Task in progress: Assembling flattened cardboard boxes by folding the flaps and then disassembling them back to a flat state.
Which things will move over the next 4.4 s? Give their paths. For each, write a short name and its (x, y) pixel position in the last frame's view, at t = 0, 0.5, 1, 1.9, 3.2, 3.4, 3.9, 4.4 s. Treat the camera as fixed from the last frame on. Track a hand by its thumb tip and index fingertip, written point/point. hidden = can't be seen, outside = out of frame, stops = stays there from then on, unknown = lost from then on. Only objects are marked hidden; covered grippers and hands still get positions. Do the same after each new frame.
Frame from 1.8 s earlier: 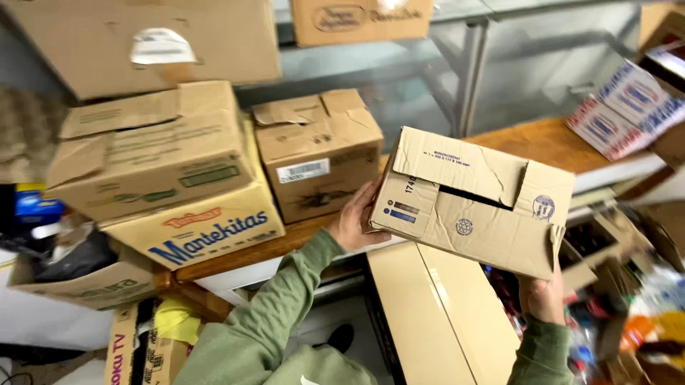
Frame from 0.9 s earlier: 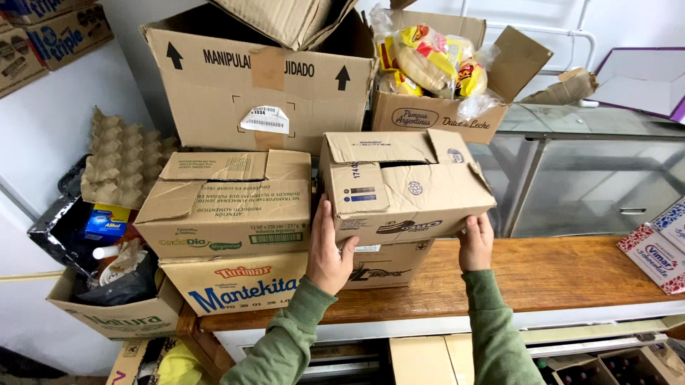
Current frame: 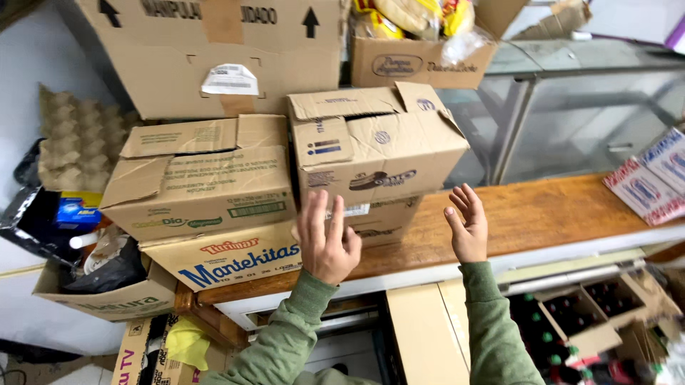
small creased brown cardboard box: hidden hidden outside outside outside outside (524, 377) (535, 383)
left hand: (346, 227)/(343, 198) (402, 322)/(410, 301) outside outside (482, 317)/(491, 312) (476, 257)/(479, 261) (495, 274)/(490, 288) (498, 318)/(504, 320)
right hand: (449, 209)/(465, 185) (522, 342)/(522, 328) outside outside outside outside outside outside

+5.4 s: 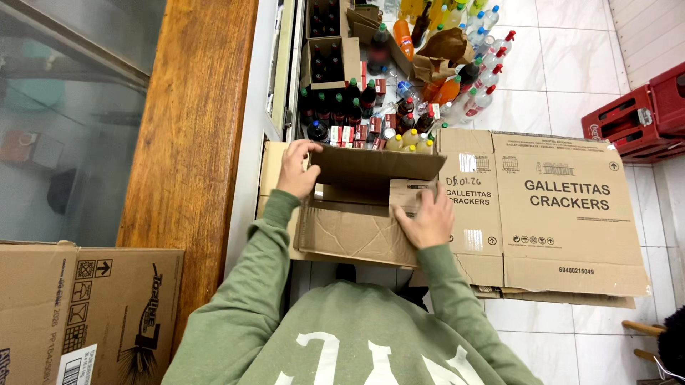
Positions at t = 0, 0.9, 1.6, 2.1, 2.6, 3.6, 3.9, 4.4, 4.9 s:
left hand: (315, 169)/(321, 151) (339, 178)/(329, 180) (326, 194)/(347, 177) (407, 213)/(402, 202) (302, 185)/(295, 191) (303, 203)/(305, 193) (321, 229)/(309, 189) (332, 218)/(321, 186) (351, 229)/(343, 204)
right hand: (394, 206)/(416, 197) (436, 185)/(441, 167) (410, 192)/(427, 174) (404, 191)/(418, 175) (414, 188)/(417, 192) (398, 244)/(410, 205) (401, 234)/(406, 217) (396, 200)/(412, 173) (381, 191)/(409, 163)

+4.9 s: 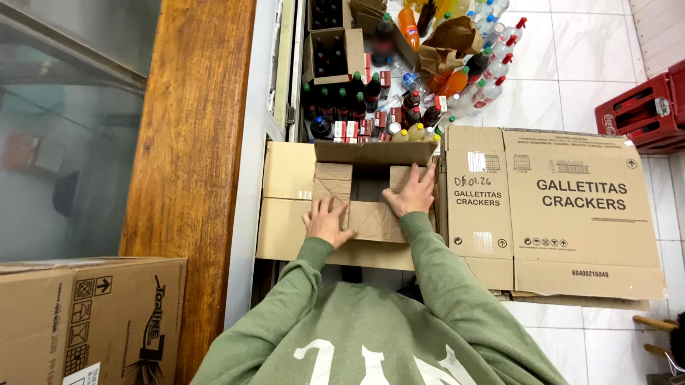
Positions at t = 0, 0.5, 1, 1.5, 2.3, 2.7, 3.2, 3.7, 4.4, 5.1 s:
small creased brown cardboard box: (372, 195) (370, 199) (370, 215) (371, 215) (372, 217) (370, 217) (327, 184) (199, 159) (138, 178) (138, 178)
left hand: (355, 231)/(347, 206) (333, 151)/(316, 151) (351, 215)/(372, 204) (373, 212)/(379, 204) (347, 218)/(356, 199) (334, 247)/(311, 231) (289, 250)/(251, 227) (228, 255)/(174, 259) (239, 252)/(200, 243) (400, 225)/(390, 206)
right hand: (386, 192)/(415, 163) (403, 205)/(422, 172) (407, 211)/(432, 174) (412, 212)/(432, 174) (395, 203)/(415, 178) (409, 197)/(425, 196) (385, 190)/(381, 170) (234, 126)/(223, 94) (217, 205)/(200, 183) (478, 203)/(475, 194)

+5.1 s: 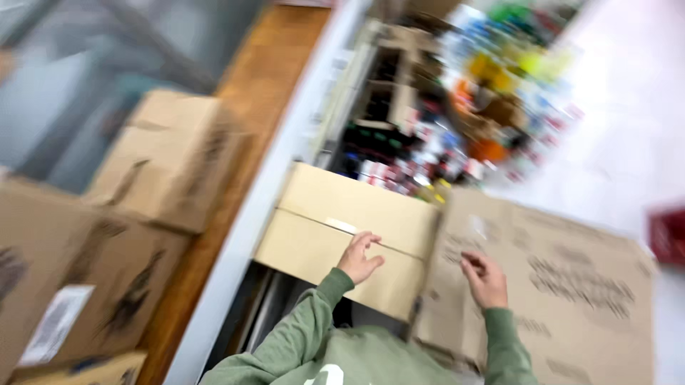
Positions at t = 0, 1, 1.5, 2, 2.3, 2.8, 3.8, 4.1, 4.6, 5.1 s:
Galletitas Crackers cardboard box: (541, 289) (534, 295) (539, 298) (526, 252) (463, 219) (363, 211) (349, 223) (343, 227) (342, 229) (356, 227)
left hand: (382, 259)/(379, 240) (437, 282)/(431, 266) (439, 278)/(438, 260) (381, 250)/(383, 231) (326, 207)/(334, 186) (263, 156)/(265, 149) (268, 188)/(265, 149) (257, 198)/(278, 189) (256, 198)/(284, 172) (286, 200)/(295, 180)
right hand: (464, 261)/(464, 252) (628, 361)/(656, 361) (643, 363)/(680, 371) (668, 346)/(668, 329) (545, 308)/(548, 297) (422, 300)/(430, 289) (424, 298)/(469, 260) (410, 286)/(422, 268) (421, 293)/(428, 304) (423, 246)/(430, 248)

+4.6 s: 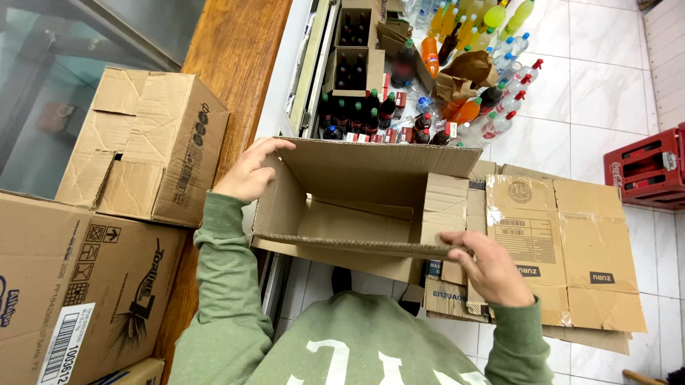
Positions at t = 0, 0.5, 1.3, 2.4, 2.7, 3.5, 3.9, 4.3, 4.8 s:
Galletitas Crackers cardboard box: (366, 198) (377, 195) (380, 199) (384, 211) (375, 207) (367, 199) (374, 203) (369, 209) (355, 171)
left hand: (269, 177)/(295, 147) (298, 176)/(306, 154) (322, 164)/(311, 168) (425, 200)/(438, 185) (400, 197)/(419, 188) (399, 186)/(420, 175) (387, 184)/(407, 168) (266, 168)/(274, 179) (230, 169)/(256, 164)
right hand: (449, 249)/(455, 258) (443, 204)/(449, 206) (452, 189)/(467, 177) (466, 199)/(476, 194) (466, 199)/(471, 197) (456, 209)/(460, 215) (436, 196)/(445, 173) (481, 184)/(468, 189) (495, 185)/(460, 190)

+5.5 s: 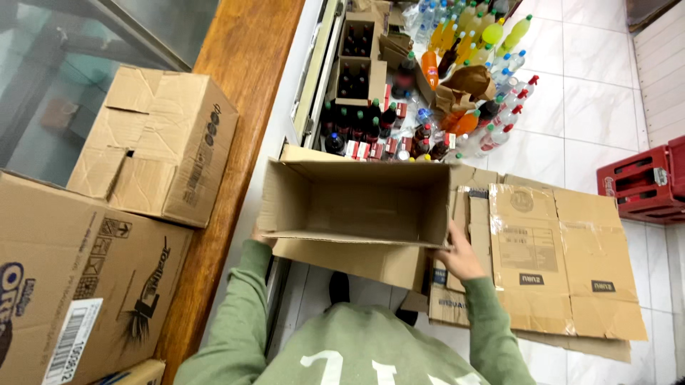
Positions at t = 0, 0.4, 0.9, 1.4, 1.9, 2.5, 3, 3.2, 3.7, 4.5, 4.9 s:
Galletitas Crackers cardboard box: (359, 203) (368, 203) (368, 204) (367, 202) (366, 205) (371, 204) (379, 200) (379, 204) stops
left hand: (276, 210)/(282, 202) (295, 195)/(287, 161) (289, 187)/(308, 164) (274, 181)/(302, 157) (275, 176)/(286, 154) (332, 212)/(337, 191) (351, 182)/(335, 147) (349, 183)/(344, 175) (423, 187)/(386, 156) (437, 205)/(419, 180) (403, 184)/(403, 172)
right hand: (429, 255)/(434, 214) (422, 250)/(448, 212) (430, 229)/(437, 212) (427, 219)/(433, 202) (433, 214)/(451, 192) (424, 204)/(453, 191) (440, 210)/(471, 205) (440, 210)/(451, 211) (447, 213)/(452, 205) (442, 214)/(448, 213) (430, 206)/(442, 196)

